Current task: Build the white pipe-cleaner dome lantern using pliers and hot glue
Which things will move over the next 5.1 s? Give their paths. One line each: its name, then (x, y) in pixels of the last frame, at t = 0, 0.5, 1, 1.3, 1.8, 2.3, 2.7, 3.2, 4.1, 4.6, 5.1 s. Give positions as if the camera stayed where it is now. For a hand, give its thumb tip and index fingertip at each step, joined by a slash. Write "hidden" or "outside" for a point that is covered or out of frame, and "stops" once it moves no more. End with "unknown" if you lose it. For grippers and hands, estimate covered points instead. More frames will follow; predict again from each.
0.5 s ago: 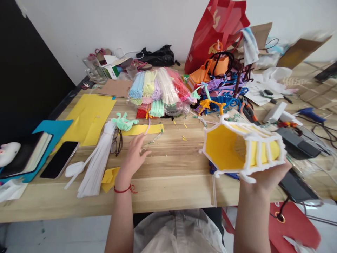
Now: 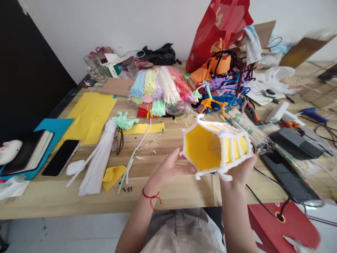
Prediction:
yellow and white pipe-cleaner lantern: (217, 148) (220, 141) (218, 144) (220, 150) (217, 152) (215, 154) (213, 156) (207, 161) (198, 159) stops
left hand: (196, 168)/(193, 147) (186, 153)/(191, 160) (183, 157)/(180, 167) (149, 149)/(156, 149) (165, 154)/(165, 147) (165, 151)/(165, 149) (165, 149)/(165, 150) (191, 175)/(186, 164) (184, 160)/(179, 158) (184, 163)/(176, 162) (173, 157)/(173, 151)
right hand: (249, 145)/(237, 134) (246, 143)/(233, 135) (246, 145)/(233, 136) (256, 149)/(244, 136) (249, 157)/(247, 145) (233, 173)/(259, 150) (223, 178)/(259, 152) (204, 181)/(233, 151) (190, 180)/(209, 177) (192, 182)/(208, 178) (197, 184)/(217, 172)

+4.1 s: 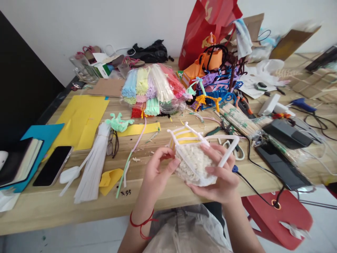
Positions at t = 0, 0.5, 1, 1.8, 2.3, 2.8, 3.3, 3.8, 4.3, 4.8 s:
yellow and white pipe-cleaner lantern: (194, 157) (193, 158) (195, 158) (202, 156) (194, 162) (197, 159) (187, 152) (206, 143) (203, 136) (260, 127)
left hand: (180, 159)/(175, 158) (180, 162)/(172, 161) (169, 157)/(169, 151) (184, 172)/(186, 168) (186, 176)/(193, 159) (150, 149)/(151, 146) (168, 157)/(164, 145) (162, 171)/(157, 158) (196, 167)/(187, 164) (176, 154)/(181, 160)
right hand: (188, 179)/(205, 175) (189, 180)/(205, 176) (195, 183)/(213, 169) (201, 190)/(202, 208) unknown

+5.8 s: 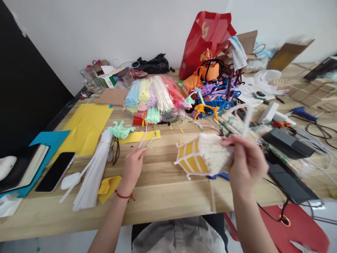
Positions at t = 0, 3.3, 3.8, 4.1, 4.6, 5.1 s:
yellow and white pipe-cleaner lantern: (205, 155) (170, 152) stops
single cream-white pipe cleaner: hidden (219, 217) (185, 193) (187, 183) (186, 185) (187, 179)
left hand: (144, 150)/(149, 147) (152, 194)/(151, 185) (155, 176)/(153, 175) (153, 163)/(151, 164) (156, 160)/(157, 159) (157, 158)/(155, 155)
right hand: (238, 145)/(234, 138) (204, 236)/(194, 236) (170, 191)/(163, 185) (174, 178)/(171, 177) (175, 175)/(173, 176) (176, 172)/(175, 172)

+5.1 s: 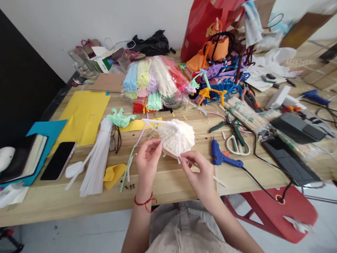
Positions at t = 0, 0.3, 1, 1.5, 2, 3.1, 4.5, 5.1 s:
single cream-white pipe cleaner: (194, 165) (196, 160) (154, 202) (150, 204) (150, 200) (147, 199) (146, 206) (204, 178)
blue hot glue gun: (220, 156) (220, 156) (220, 156) (215, 153) (199, 179) (193, 171) (203, 184) (218, 148)
left hand: (162, 145)/(159, 142) (165, 152)/(160, 148) (149, 165)/(158, 166) (145, 168)/(153, 171) (147, 166)/(156, 170) (145, 165)/(153, 170) (149, 169)/(152, 172) (160, 173)/(163, 175)
right hand: (182, 159)/(181, 159) (191, 156)/(190, 156) (234, 167)/(227, 148) (219, 161)/(216, 144) (196, 189)/(202, 172) (193, 180)/(202, 171) (201, 189)/(204, 177) (227, 152)/(219, 144)

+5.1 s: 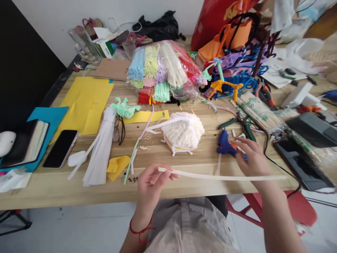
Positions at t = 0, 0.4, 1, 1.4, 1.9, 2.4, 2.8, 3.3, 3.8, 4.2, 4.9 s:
single cream-white pipe cleaner: (219, 178) (210, 181) (206, 161) (206, 159) (205, 158) (206, 160) (208, 153) (209, 149) (210, 148) (210, 146) (210, 143)
left hand: (169, 170)/(171, 171) (181, 165)/(183, 166) (163, 148)/(166, 148) (164, 146)/(166, 147) (171, 146)/(172, 142) (171, 144)/(172, 141) (172, 144)/(173, 141) (173, 144)/(173, 141) (174, 145)/(172, 140) (176, 146)/(159, 121) (175, 143)/(167, 122)
right hand: (238, 151)/(230, 142) (192, 180)/(189, 172) (191, 158)/(186, 158) (191, 153)/(187, 155) (190, 152)/(189, 155) (189, 154)/(196, 151) (193, 150)/(198, 143) (196, 149)/(199, 144) (196, 147)/(197, 145) (196, 146)/(198, 143) (196, 145)/(199, 140)

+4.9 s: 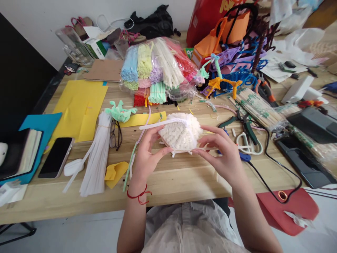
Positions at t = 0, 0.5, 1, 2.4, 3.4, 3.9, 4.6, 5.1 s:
left hand: (174, 149)/(164, 127) (172, 148)/(163, 126) (171, 160)/(163, 125) (167, 147)/(163, 126) (110, 148)/(117, 149) (135, 155)/(137, 162) (171, 156)/(181, 160) (179, 159)/(178, 175)

